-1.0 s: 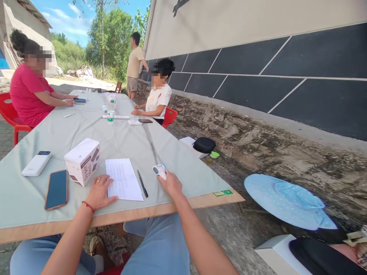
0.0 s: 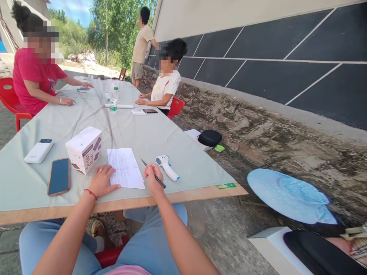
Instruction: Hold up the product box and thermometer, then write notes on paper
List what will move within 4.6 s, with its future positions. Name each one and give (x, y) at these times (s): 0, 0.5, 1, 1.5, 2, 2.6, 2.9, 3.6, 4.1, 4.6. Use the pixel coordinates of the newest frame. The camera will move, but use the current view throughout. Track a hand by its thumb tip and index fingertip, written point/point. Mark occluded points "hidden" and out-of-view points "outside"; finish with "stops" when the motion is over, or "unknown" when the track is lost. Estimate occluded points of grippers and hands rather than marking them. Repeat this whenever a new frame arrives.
black pen: (154, 174) (147, 174) (142, 176) (142, 177) (142, 177) (143, 177) (143, 177) (144, 177) (145, 173) (145, 171)
left hand: (119, 185)/(116, 171) (121, 187)/(122, 179) (119, 184)/(122, 180) (119, 185)/(122, 180) (119, 185)/(122, 179) (119, 185)/(122, 179) (119, 185)/(122, 180) (119, 185)/(122, 180) (97, 165)/(76, 156) (88, 160)/(73, 154)
right hand: (147, 167)/(144, 165) (134, 173)/(135, 177) (134, 176)/(134, 178) (133, 176)/(134, 179) (134, 176)/(134, 178) (134, 176)/(134, 178) (135, 176)/(135, 179) (135, 176)/(136, 178) (148, 167)/(139, 163) (162, 169)/(166, 168)

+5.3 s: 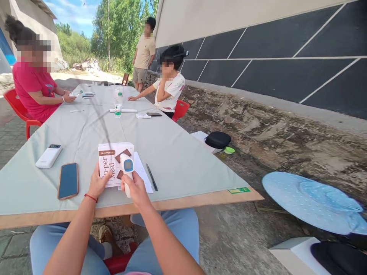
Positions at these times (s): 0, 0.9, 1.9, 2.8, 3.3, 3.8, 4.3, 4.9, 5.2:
white and brown product box: (115, 163) (116, 164) (89, 149) (92, 152) stops
white and blue infrared thermometer: (128, 173) (126, 174) (166, 175) (168, 166) (173, 172) stops
black pen: (152, 177) (152, 177) (152, 177) (152, 177) (152, 177) (159, 175) (155, 176) (154, 178) (153, 178)
left hand: (112, 171)/(107, 163) (112, 174)/(106, 164) (96, 165)/(74, 159) (124, 187)/(122, 176) (124, 188)/(122, 177) (125, 188)/(123, 177) (126, 187)/(126, 181) stops
right hand: (123, 174)/(125, 179) (121, 175)/(122, 179) (158, 179)/(157, 183) (166, 172)/(171, 165) (152, 173)/(153, 169) (153, 171)/(153, 168) (143, 178)/(143, 179) (141, 180)/(141, 181) (141, 180)/(140, 181)

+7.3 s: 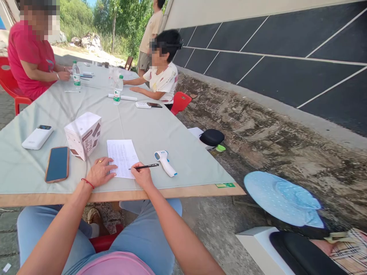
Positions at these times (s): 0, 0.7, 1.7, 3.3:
white and blue infrared thermometer: (165, 163) (165, 163) (165, 163) (161, 154)
left hand: (115, 173)/(117, 168) (115, 173)/(117, 168) (115, 174)/(117, 168) (87, 149)/(82, 143)
right hand: (132, 168)/(132, 170) (132, 169)/(133, 170) (134, 168)/(134, 169) (155, 155)/(155, 158)

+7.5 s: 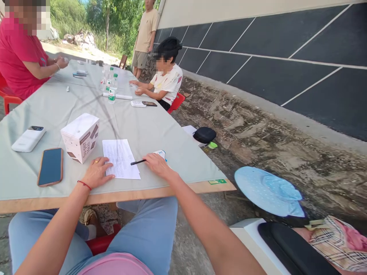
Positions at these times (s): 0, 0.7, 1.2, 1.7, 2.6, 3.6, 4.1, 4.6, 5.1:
white and brown product box: (80, 138) (80, 138) (80, 138) (80, 138) (80, 138) (80, 138) (80, 135) (95, 145) (98, 145)
white and blue infrared thermometer: (162, 156) (162, 156) (162, 156) (162, 156) (162, 156) (162, 156) (162, 156) (160, 153) (109, 152)
black pen: (140, 161) (143, 168) (141, 169) (142, 169) (142, 169) (147, 170) (141, 166) stops
left hand: (113, 175)/(113, 166) (114, 176)/(118, 172) (114, 176)/(118, 172) (114, 177)/(118, 172) (114, 177)/(118, 172) (115, 177)/(117, 170) (92, 153)/(65, 142) (88, 153)/(85, 145) (96, 154)/(91, 147)
right hand: (145, 161)/(143, 162) (130, 169)/(130, 171) (129, 170)/(129, 172) (130, 169)/(130, 171) (131, 169)/(131, 171) (135, 166)/(134, 166) (147, 159)/(138, 153) (153, 157)/(154, 156) (108, 152)/(108, 157)

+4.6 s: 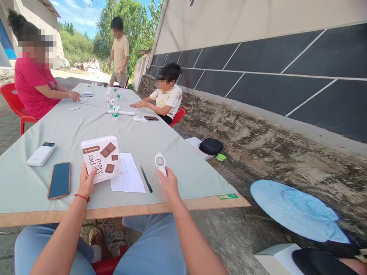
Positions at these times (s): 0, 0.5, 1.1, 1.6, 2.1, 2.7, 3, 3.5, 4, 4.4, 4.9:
white and brown product box: (101, 159) (104, 159) (105, 160) (105, 161) (105, 160) (104, 159) (86, 150) stops
white and blue infrared thermometer: (161, 166) (116, 165) (117, 166) (117, 166) (116, 165) (125, 169) (132, 167) (155, 167) (167, 170) (170, 176) (170, 176)
black pen: (146, 179) (146, 179) (146, 179) (146, 179) (146, 179) (146, 179) (146, 179) (146, 179) (146, 179) (146, 179) (155, 179)
left hand: (95, 166)/(92, 159) (102, 168)/(98, 161) (102, 169)/(98, 161) (102, 169)/(98, 161) (101, 168)/(97, 162) (99, 170)/(90, 163) (91, 166)/(75, 162) (110, 177)/(109, 171) (117, 189)/(116, 179) stops
right hand: (157, 169)/(158, 169) (113, 166)/(113, 170) (113, 166)/(112, 168) unknown

